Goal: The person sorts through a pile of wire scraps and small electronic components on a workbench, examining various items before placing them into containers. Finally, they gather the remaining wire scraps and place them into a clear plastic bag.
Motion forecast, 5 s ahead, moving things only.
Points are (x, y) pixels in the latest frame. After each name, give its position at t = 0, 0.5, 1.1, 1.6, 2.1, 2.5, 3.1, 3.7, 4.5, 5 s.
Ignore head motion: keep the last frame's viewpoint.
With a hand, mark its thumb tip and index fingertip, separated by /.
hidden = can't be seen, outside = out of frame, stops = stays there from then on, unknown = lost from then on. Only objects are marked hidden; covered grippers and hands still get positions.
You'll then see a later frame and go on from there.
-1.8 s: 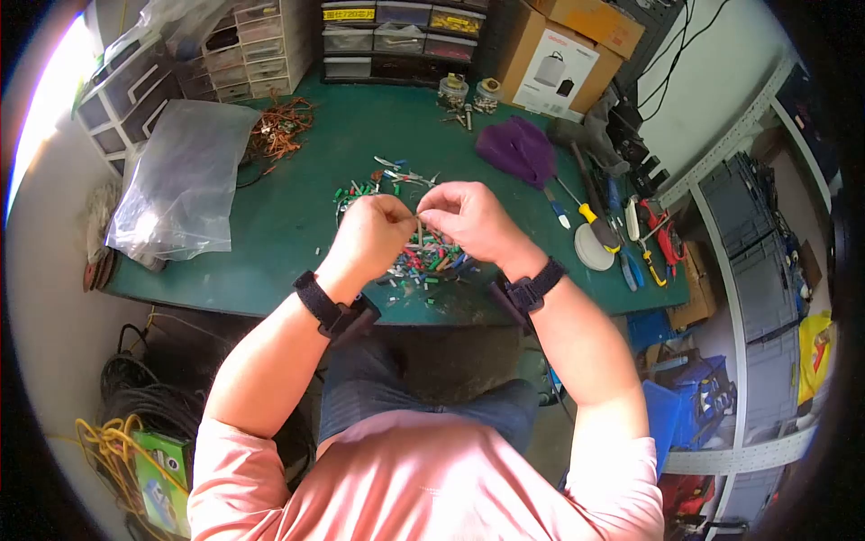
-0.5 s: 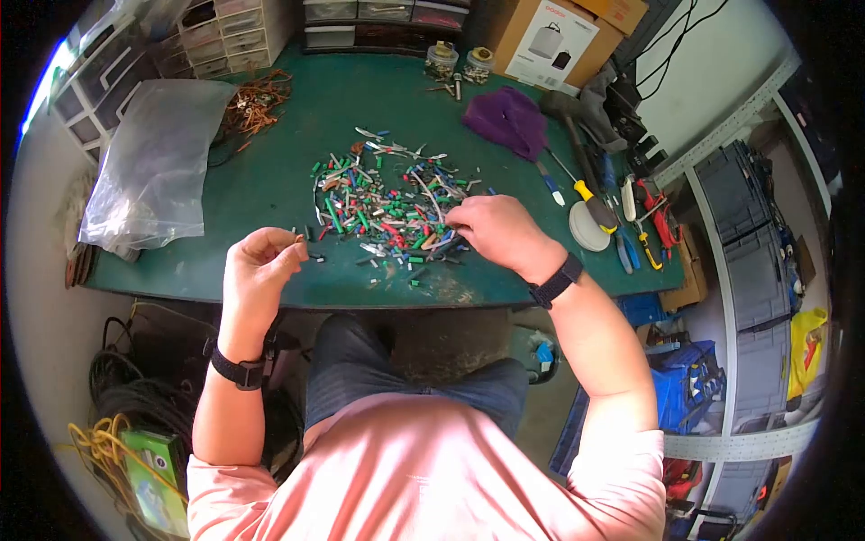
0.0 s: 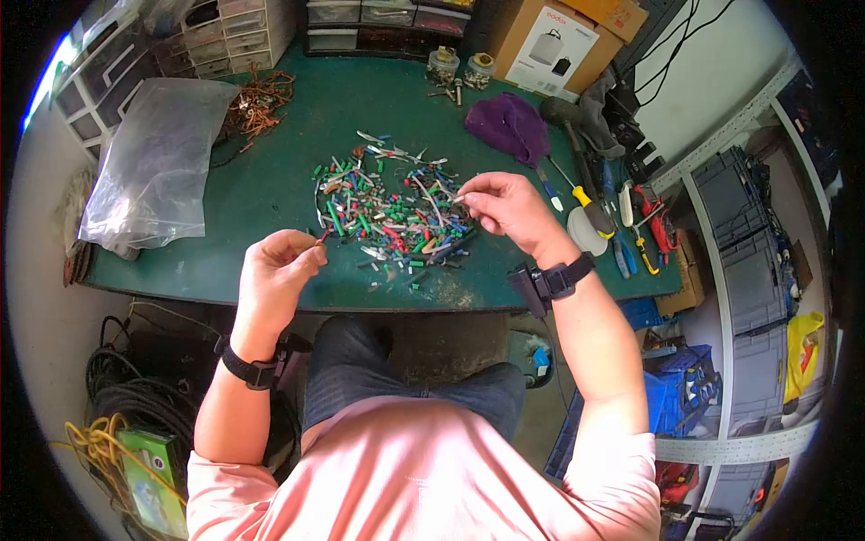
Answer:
bunch of copper wire strands: (322, 239) (395, 222) (392, 224) (369, 199) (406, 224) (389, 238) hidden hidden hidden hidden
short white wire scrap: (458, 199) (411, 219) (414, 219) (446, 193) hidden hidden hidden hidden hidden hidden
flat white sleeve piece: hidden hidden hidden hidden hidden hidden hidden hidden (460, 213) (449, 183)
left hand: (322, 249)/(323, 251) (392, 218)/(394, 223) (395, 231)/(389, 230) (363, 203)/(360, 202) (404, 230)/(404, 230) (394, 246)/(392, 224) (266, 246)/(255, 241) stops
right hand: (466, 199)/(459, 199) (420, 218)/(417, 218) (418, 219)/(418, 220) (455, 191)/(449, 194) (425, 214)/(402, 222) (427, 199)/(383, 216) (322, 55)/(315, 75) (421, 93)/(418, 93) (463, 215)/(467, 214) (465, 195)/(458, 193)

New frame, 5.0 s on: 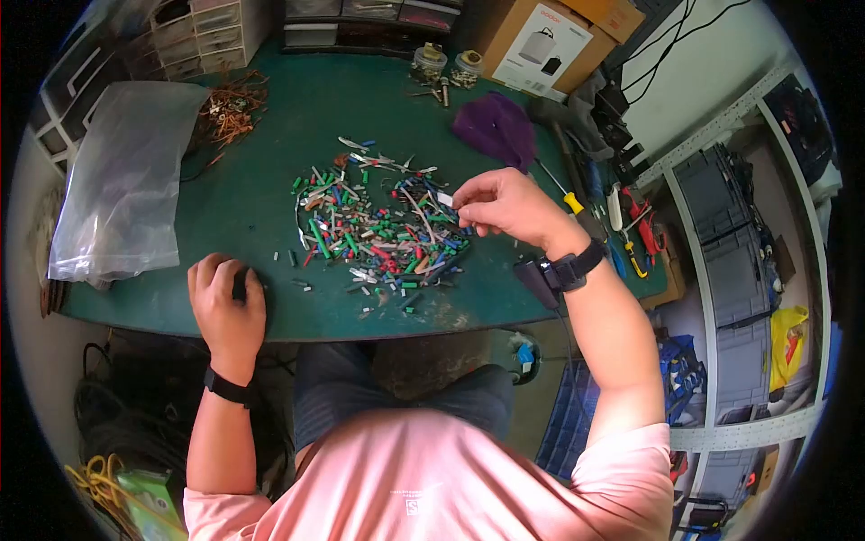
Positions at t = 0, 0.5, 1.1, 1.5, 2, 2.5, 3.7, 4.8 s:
small copper wire clump: (339, 161) (339, 161) (339, 161) (339, 161) (339, 161) (339, 161) (341, 161) (353, 132)
thin gray wire scrap: hidden (449, 225) (392, 272) (401, 252) (413, 248) hidden hidden hidden
right hand: (463, 213)/(454, 209) (455, 220)/(449, 211) (408, 284)/(394, 276) (431, 256)/(420, 250) (428, 252)/(421, 242) (459, 242)/(451, 236) (352, 152)/(340, 153) (360, 133)/(355, 136)

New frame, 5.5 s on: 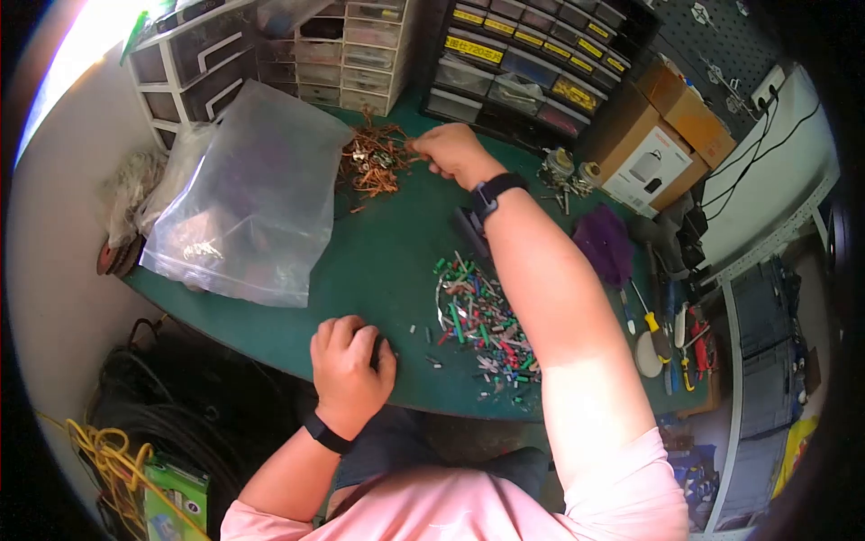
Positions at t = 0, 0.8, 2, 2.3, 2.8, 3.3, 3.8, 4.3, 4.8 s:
right hand: (412, 144)/(413, 148) (489, 278)/(468, 259) (526, 276)/(519, 267) (555, 301)/(553, 288) (531, 302)/(523, 295) (565, 338)/(565, 315) (557, 316)/(546, 301) (593, 333)/(593, 322) (561, 369)/(558, 346)

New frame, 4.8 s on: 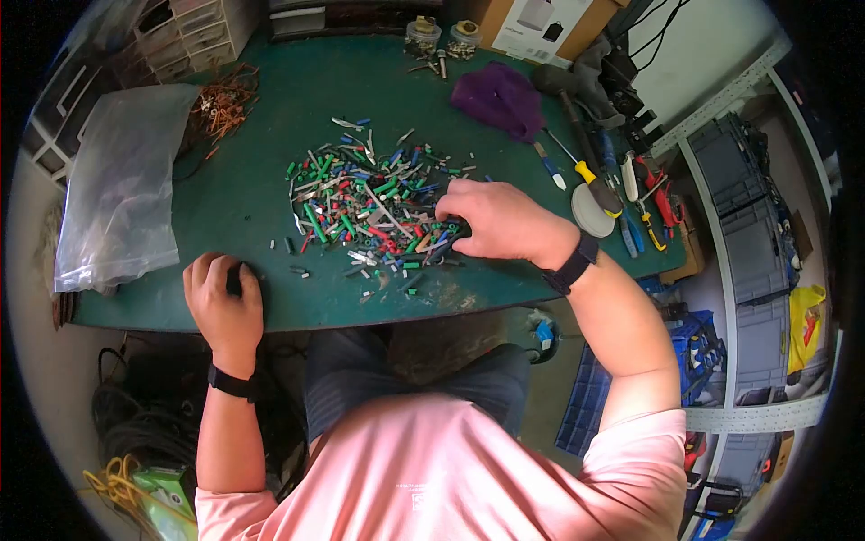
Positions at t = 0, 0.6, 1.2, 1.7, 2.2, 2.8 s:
dark green cable piece: (447, 242) (449, 210) (452, 174) (453, 178) (466, 160) (475, 172)
right hand: (459, 245)/(447, 218) (419, 184)/(412, 170) (440, 184)/(432, 174) (449, 187)/(441, 171) (468, 164)/(459, 157) (489, 167)/(479, 151)

